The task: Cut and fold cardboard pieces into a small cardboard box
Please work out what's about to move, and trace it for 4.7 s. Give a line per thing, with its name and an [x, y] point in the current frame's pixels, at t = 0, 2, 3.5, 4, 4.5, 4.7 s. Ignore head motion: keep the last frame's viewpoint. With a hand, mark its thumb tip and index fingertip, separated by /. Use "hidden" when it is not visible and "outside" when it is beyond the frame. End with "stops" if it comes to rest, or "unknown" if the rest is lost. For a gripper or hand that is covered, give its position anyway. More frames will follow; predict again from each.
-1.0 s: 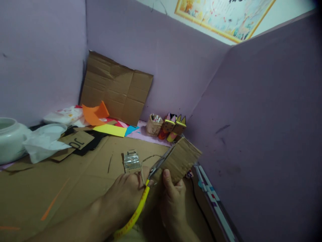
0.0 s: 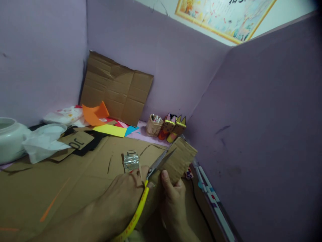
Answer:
red and yellow scissors: hidden hidden hidden [141, 163] [107, 152] [108, 158]
long plain cardboard strip: [160, 180] [148, 193] [148, 195] [146, 196] [155, 189] [155, 188]
right hand: [163, 173]/[163, 163] [153, 176]/[150, 169] [147, 180]/[144, 175] [149, 179]/[146, 171] [160, 169]/[157, 165] [160, 168]/[158, 165]

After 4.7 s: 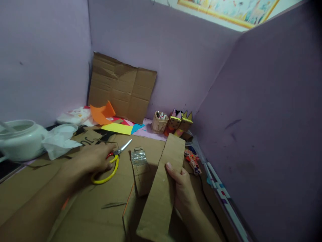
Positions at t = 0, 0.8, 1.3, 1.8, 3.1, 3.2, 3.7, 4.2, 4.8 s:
long plain cardboard strip: [163, 183] [164, 180] [166, 179] [159, 180] [165, 174] [165, 172] [165, 172] [166, 170] [166, 169]
creased cardboard strip with shiny tape: [141, 171] [141, 171] [141, 171] [143, 170] [152, 175] [152, 173] [157, 175] [160, 175] [162, 175]
left hand: [110, 161]/[116, 151] [106, 156]/[109, 154] [111, 146]/[110, 148] [144, 166]/[136, 160] [147, 158]/[145, 151] [146, 157]/[142, 150] [153, 169]/[154, 159] [160, 180]/[161, 171] [161, 176]/[161, 170]
right hand: [166, 164]/[164, 161] [167, 162]/[165, 159] [169, 161]/[167, 158] [156, 164]/[156, 162] [159, 165]/[157, 158] [161, 163]/[160, 157] [162, 163]/[159, 156] [164, 160]/[162, 156] [165, 161]/[161, 157]

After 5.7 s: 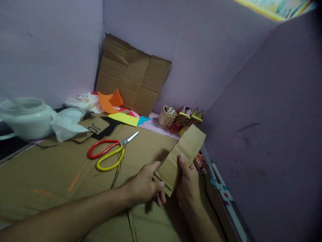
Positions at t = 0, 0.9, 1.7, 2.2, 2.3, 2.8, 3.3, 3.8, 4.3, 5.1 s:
long plain cardboard strip: [182, 158] [183, 155] [174, 156] [166, 157] [162, 161] [151, 161] [147, 156] stops
creased cardboard strip with shiny tape: [176, 164] [177, 163] [171, 160] [162, 165] [158, 167] [149, 166] [146, 161] stops
left hand: [167, 188]/[170, 177] [172, 177]/[171, 178] [164, 166]/[161, 163] [164, 157]/[163, 158] [161, 151]/[161, 152] [152, 144]/[151, 143] [147, 140]/[145, 138] [150, 141]/[148, 137] [151, 141]/[148, 137] [153, 139]/[149, 140]
right hand: [181, 156]/[180, 150] [182, 156]/[179, 154] [170, 162]/[171, 151] [162, 167]/[164, 154] [158, 171]/[158, 157] [148, 173]/[143, 167] [150, 175]/[145, 174] [151, 179]/[146, 176] [150, 180]/[145, 176] [152, 175]/[146, 183]

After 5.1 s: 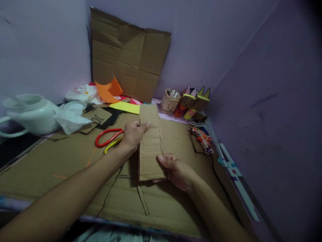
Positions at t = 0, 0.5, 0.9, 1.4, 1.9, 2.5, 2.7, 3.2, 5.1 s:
long plain cardboard strip: [152, 141] [152, 141] [152, 140] [157, 141] [158, 142] [156, 143] [156, 143] [159, 143] [184, 158]
creased cardboard strip with shiny tape: [150, 145] [150, 145] [152, 145] [157, 146] [158, 147] [156, 148] [156, 148] [159, 148] [185, 162]
left hand: [155, 123]/[151, 125] [154, 124]/[151, 126] [154, 123]/[152, 126] [146, 115]/[148, 131] [158, 133]/[158, 127] [157, 131]/[156, 128] [156, 128]/[155, 128] [159, 128]/[157, 125] unknown
right hand: [157, 156]/[151, 165] [156, 160]/[151, 165] [154, 160]/[149, 158] [153, 161]/[151, 154] [154, 161]/[151, 153] [153, 162]/[151, 154] [153, 162]/[151, 154] [160, 155]/[155, 150] [182, 139]/[175, 138]

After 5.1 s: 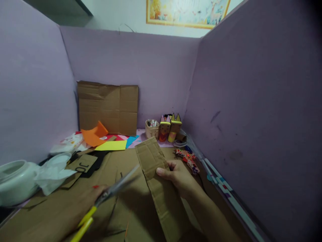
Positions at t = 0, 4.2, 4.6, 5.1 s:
long plain cardboard strip: [162, 190] [167, 205] [164, 206] [162, 218]
creased cardboard strip with shiny tape: [164, 195] [167, 204] [165, 204] [163, 217]
small cardboard offcut: hidden [140, 171] [83, 165] [82, 166]
right hand: [156, 171]/[154, 170] [153, 172]/[156, 175] [150, 173]/[153, 177] [139, 195]/[144, 193]

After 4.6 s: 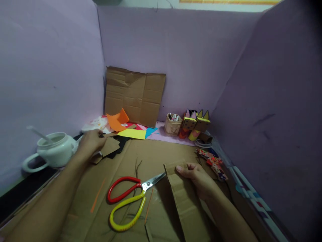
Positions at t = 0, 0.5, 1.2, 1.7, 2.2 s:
long plain cardboard strip: [188, 205] [188, 218] [172, 149] [178, 158] [178, 155]
creased cardboard strip with shiny tape: [189, 204] [189, 216] [172, 151] [180, 163] [180, 160]
left hand: [111, 132]/[108, 133] [162, 191]/[163, 187] [156, 159]/[152, 159] [167, 178]/[167, 168] [168, 182]/[167, 173]
right hand: [174, 168]/[175, 172] [164, 188]/[167, 186] [173, 165]/[169, 158] [181, 157]/[182, 157] [180, 163]/[179, 153]

